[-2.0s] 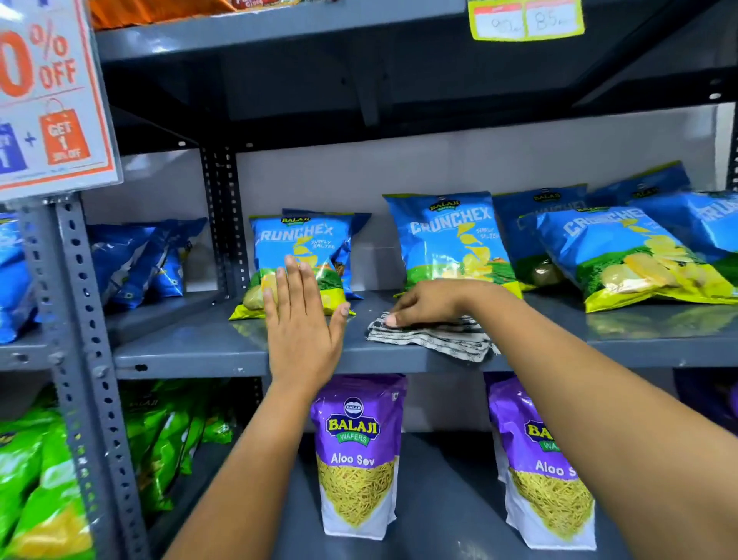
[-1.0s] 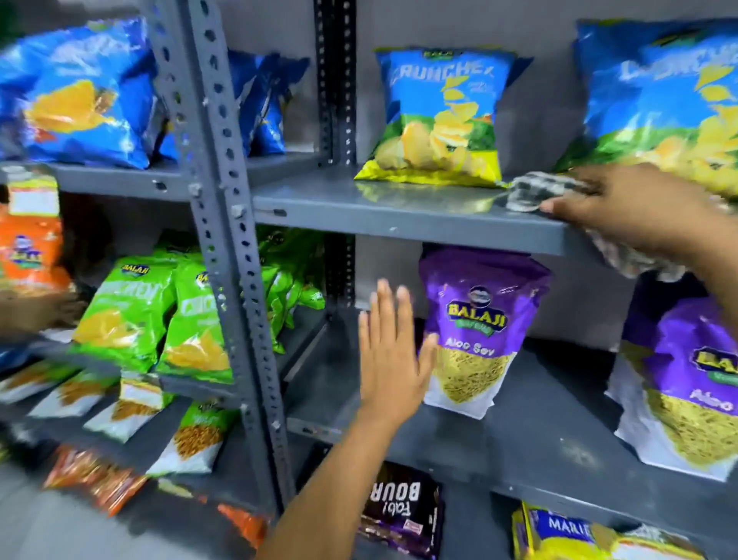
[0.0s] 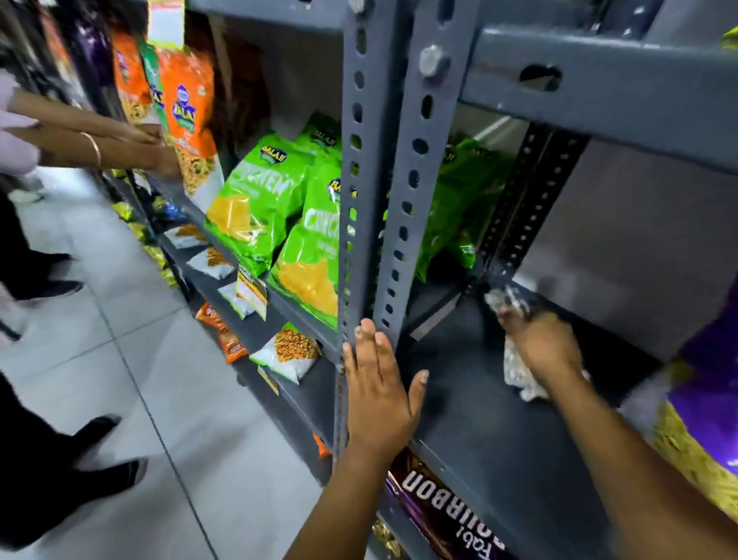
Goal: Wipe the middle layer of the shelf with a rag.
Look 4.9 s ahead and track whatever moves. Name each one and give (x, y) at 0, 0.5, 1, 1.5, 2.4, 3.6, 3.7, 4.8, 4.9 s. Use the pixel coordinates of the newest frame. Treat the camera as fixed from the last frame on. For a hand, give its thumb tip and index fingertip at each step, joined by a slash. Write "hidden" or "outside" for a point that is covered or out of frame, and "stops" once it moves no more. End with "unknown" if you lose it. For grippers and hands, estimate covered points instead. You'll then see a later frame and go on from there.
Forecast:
black-and-white checked rag: (519, 346) (507, 331) (490, 315) (479, 366) (464, 426) outside outside outside outside
left hand: (420, 364)/(372, 323) (416, 369)/(371, 325) (410, 376)/(373, 325) (404, 382)/(374, 327) (401, 388)/(374, 326) (523, 454)/(509, 404) (522, 455)/(509, 405) (609, 519)/(554, 439) (614, 525)/(553, 437)
right hand: (505, 308)/(519, 317) (502, 314)/(502, 311) (441, 312)/(455, 286) (476, 362)/(468, 342) (441, 430)/(420, 401) outside outside outside outside

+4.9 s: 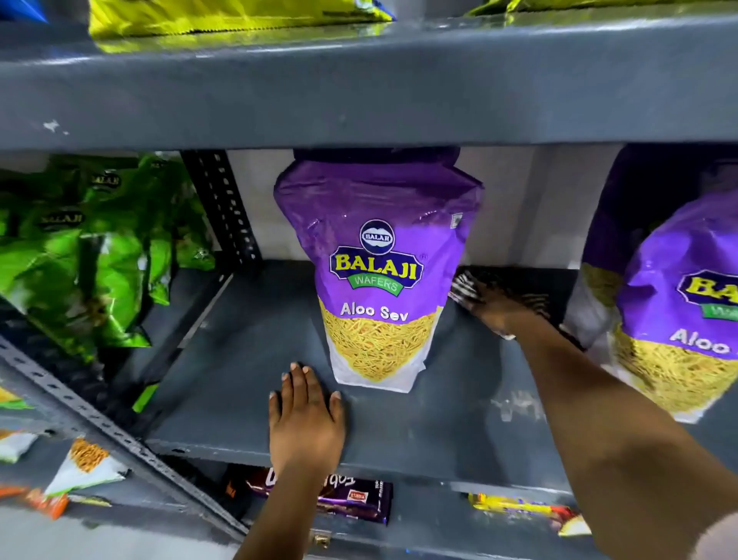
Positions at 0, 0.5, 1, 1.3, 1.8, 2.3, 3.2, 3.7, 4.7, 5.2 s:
black-and-white checked rag: (490, 300) (481, 361) (490, 355) (491, 362) (554, 432) (479, 411) (567, 444) (614, 453) (734, 341) (716, 325)
left hand: (332, 395)/(301, 362) (337, 391)/(300, 360) (339, 383)/(302, 358) (338, 388)/(300, 360) (337, 393)/(299, 367) (338, 393)/(300, 367) (332, 411)/(305, 380) (519, 436)/(488, 403) (573, 417)/(523, 398) (570, 412)/(519, 414)
right hand: (453, 297)/(461, 276) (476, 380)/(453, 359) (462, 329)/(456, 325) (432, 358)/(452, 322) (499, 407)/(504, 374) (412, 407)/(458, 370) (534, 458)/(526, 417) (596, 483)/(571, 449) (696, 328)/(675, 317) (670, 303)/(675, 284)

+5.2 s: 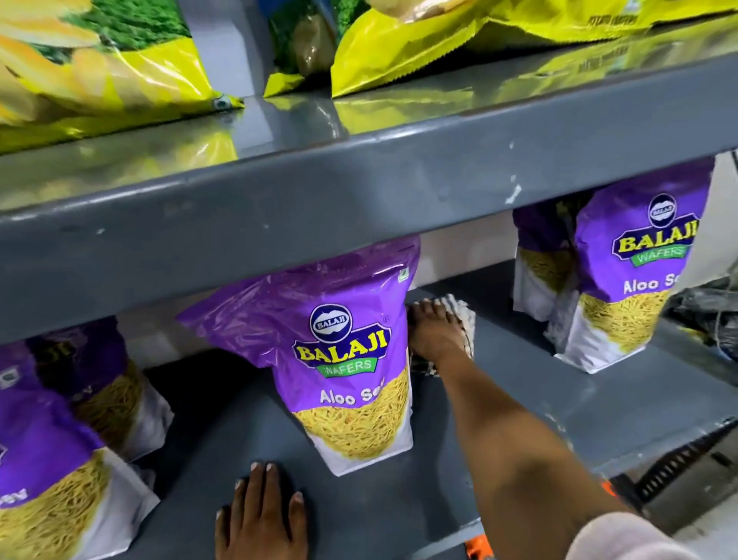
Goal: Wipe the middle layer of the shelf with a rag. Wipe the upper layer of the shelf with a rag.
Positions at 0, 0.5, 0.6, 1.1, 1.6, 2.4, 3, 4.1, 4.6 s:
black-and-white checked rag: (446, 329) (525, 397) (548, 429) (407, 497) (615, 422) (436, 503) (248, 488) outside hidden
left hand: (306, 487)/(285, 498) (304, 495)/(282, 481) (301, 499)/(279, 486) (297, 504)/(275, 485) (293, 492)/(267, 467) outside outside outside unknown
right hand: (408, 322)/(414, 301) (484, 373)/(511, 346) (508, 401)/(531, 369) (411, 521)/(379, 472) (590, 438)/(573, 406) (405, 555)/(398, 521) (216, 521)/(230, 462) outside unknown

